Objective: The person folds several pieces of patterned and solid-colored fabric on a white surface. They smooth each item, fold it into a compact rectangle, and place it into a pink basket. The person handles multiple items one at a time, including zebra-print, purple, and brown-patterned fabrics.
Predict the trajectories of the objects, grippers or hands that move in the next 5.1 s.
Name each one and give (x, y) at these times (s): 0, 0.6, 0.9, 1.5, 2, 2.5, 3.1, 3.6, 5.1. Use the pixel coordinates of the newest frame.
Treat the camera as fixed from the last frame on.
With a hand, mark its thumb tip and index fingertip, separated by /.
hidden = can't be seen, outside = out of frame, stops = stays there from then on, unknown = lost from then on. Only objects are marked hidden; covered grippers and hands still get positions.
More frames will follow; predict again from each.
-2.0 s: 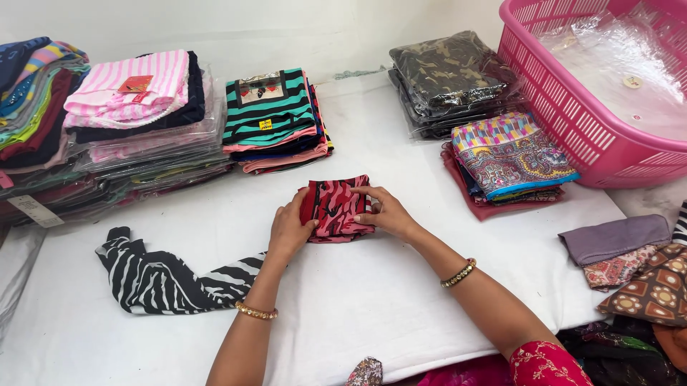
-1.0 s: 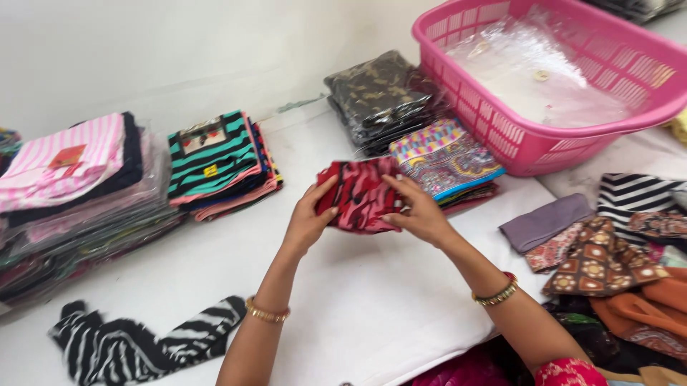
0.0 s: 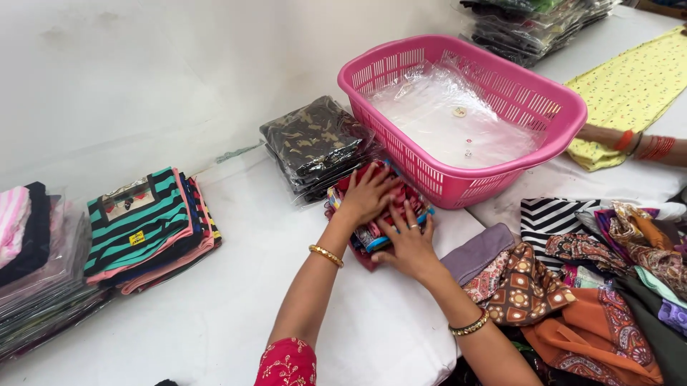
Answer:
red and pink patterned cloth: (395, 202) (390, 197) (376, 192) (386, 189) stops
zebra-print cloth: (166, 383) (166, 383) (166, 383) outside (180, 373) (219, 339) (222, 336) (217, 331) (219, 346)
left hand: (390, 194)/(397, 178) (385, 204)/(385, 179) (257, 301)/(251, 262) (187, 348)/(188, 334) (251, 304)/(247, 282) (210, 332)/(209, 320) (166, 377)/(165, 356) (107, 375)/(99, 370) outside
right hand: (372, 254)/(380, 215) (373, 261)/(377, 217) (369, 256)/(375, 217) (314, 281)/(311, 252) (303, 272)/(293, 263) (308, 269)/(296, 250) (281, 268)/(270, 240) (290, 259)/(287, 249) (351, 296)/(329, 296)

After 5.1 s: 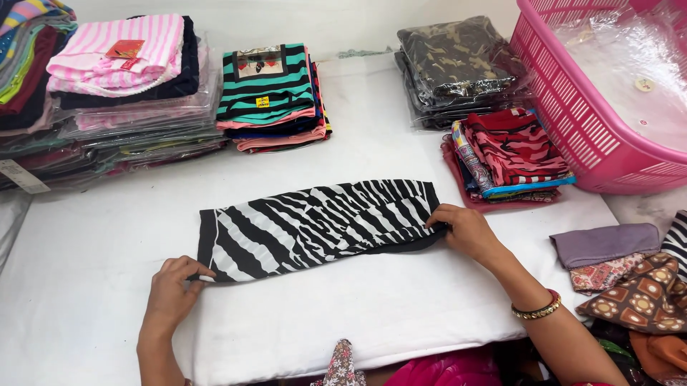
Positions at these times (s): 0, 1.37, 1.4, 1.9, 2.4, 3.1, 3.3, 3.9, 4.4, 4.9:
zebra-print cloth: (320, 227) (283, 231) (285, 232) (288, 233) (323, 226) (330, 217) (326, 218) (338, 210) (433, 206) (524, 152)
left hand: (204, 287)/(213, 277) (264, 226)/(249, 200) (254, 225)/(236, 199) (230, 244)/(212, 251) (297, 203)/(284, 187) (371, 259)/(362, 228) (362, 255)/(366, 226) (343, 240)/(351, 239) (392, 185)/(393, 166) (523, 93)/(530, 83)
right hand: (451, 232)/(429, 224) (331, 263)/(318, 230) (331, 268)/(317, 233) (336, 274)/(323, 240) (350, 293)/(337, 293) (375, 193)/(372, 180) (384, 204)/(364, 184) (372, 211)/(365, 204) (473, 187)/(478, 180) (565, 150)/(565, 147)

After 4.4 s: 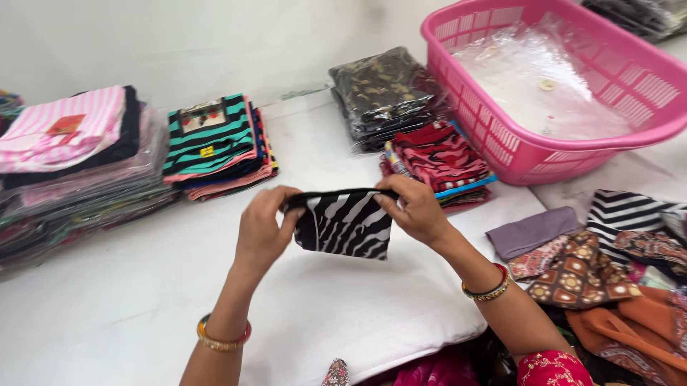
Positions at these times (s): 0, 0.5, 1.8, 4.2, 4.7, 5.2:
zebra-print cloth: (341, 223) (433, 160) (425, 167) (425, 159) stops
left hand: (300, 211)/(296, 193) (422, 106)/(427, 98) (457, 157)/(459, 134) unknown
right hand: (376, 200)/(380, 193) (469, 151)/(470, 148) (430, 185)/(464, 152) (545, 235)/(569, 212) (541, 245)/(534, 226) (526, 238)/(522, 231)

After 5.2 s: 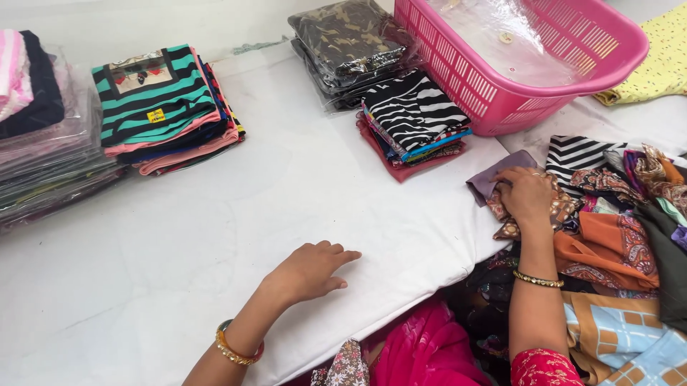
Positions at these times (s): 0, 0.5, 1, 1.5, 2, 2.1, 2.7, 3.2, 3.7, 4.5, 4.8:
purple cloth: (496, 176) (379, 214) (320, 218) (308, 201) (302, 176) (290, 176) (293, 210) (293, 232) (288, 221) (287, 215) (286, 215)
left hand: (343, 289)/(357, 256) (360, 253)/(362, 223) (291, 206)/(295, 207) (247, 197)/(249, 191) (201, 178)/(202, 176) (191, 163)/(191, 161) (220, 290)/(214, 287) (218, 281)/(215, 282) (206, 230)/(199, 236) (222, 221)/(214, 220) (234, 231)/(229, 210)
right hand: (501, 186)/(497, 179) (395, 181)/(392, 177) (328, 200)/(327, 205) (330, 164)/(328, 160) (368, 131)/(359, 122) (371, 124)/(360, 113) (389, 211)/(386, 206) (373, 208)/(369, 206) (347, 176)/(349, 171) (333, 172)/(336, 169) (333, 173)/(331, 167)

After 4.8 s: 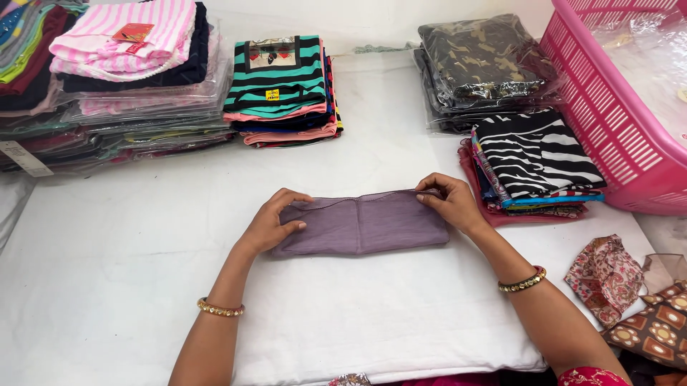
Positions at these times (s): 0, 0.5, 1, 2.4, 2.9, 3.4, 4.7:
left hand: (307, 225)/(309, 204) (288, 194)/(286, 192) (280, 198)/(275, 198) (313, 212)/(309, 203) (282, 212)/(290, 215) (298, 221)/(291, 217) (292, 201)/(299, 199)
right hand: (418, 197)/(418, 191) (427, 183)/(427, 179) (441, 198)/(439, 191) (425, 202)/(421, 193) (430, 194)/(430, 187) (430, 196)/(432, 179) (433, 195)/(435, 181)

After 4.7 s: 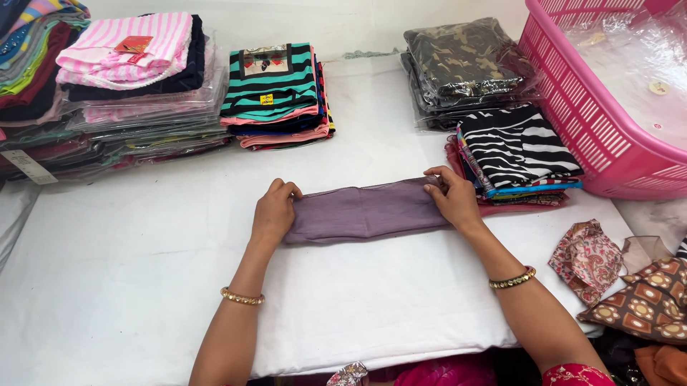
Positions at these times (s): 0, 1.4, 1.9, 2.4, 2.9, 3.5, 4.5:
purple cloth: (366, 211) (369, 210) (369, 210) (372, 208) (325, 211) (323, 214) (332, 212)
left hand: (290, 198)/(296, 196) (356, 220)/(360, 207) (382, 229)/(388, 203) (376, 214)/(379, 193) (322, 195)/(311, 161) (301, 205)/(292, 161) (326, 229)/(324, 175)
right hand: (425, 187)/(427, 174) (438, 218)/(444, 199) (424, 221)/(441, 184) (406, 198)/(415, 155) (314, 227)/(309, 197) (331, 252)/(322, 215) (352, 218)/(337, 199)

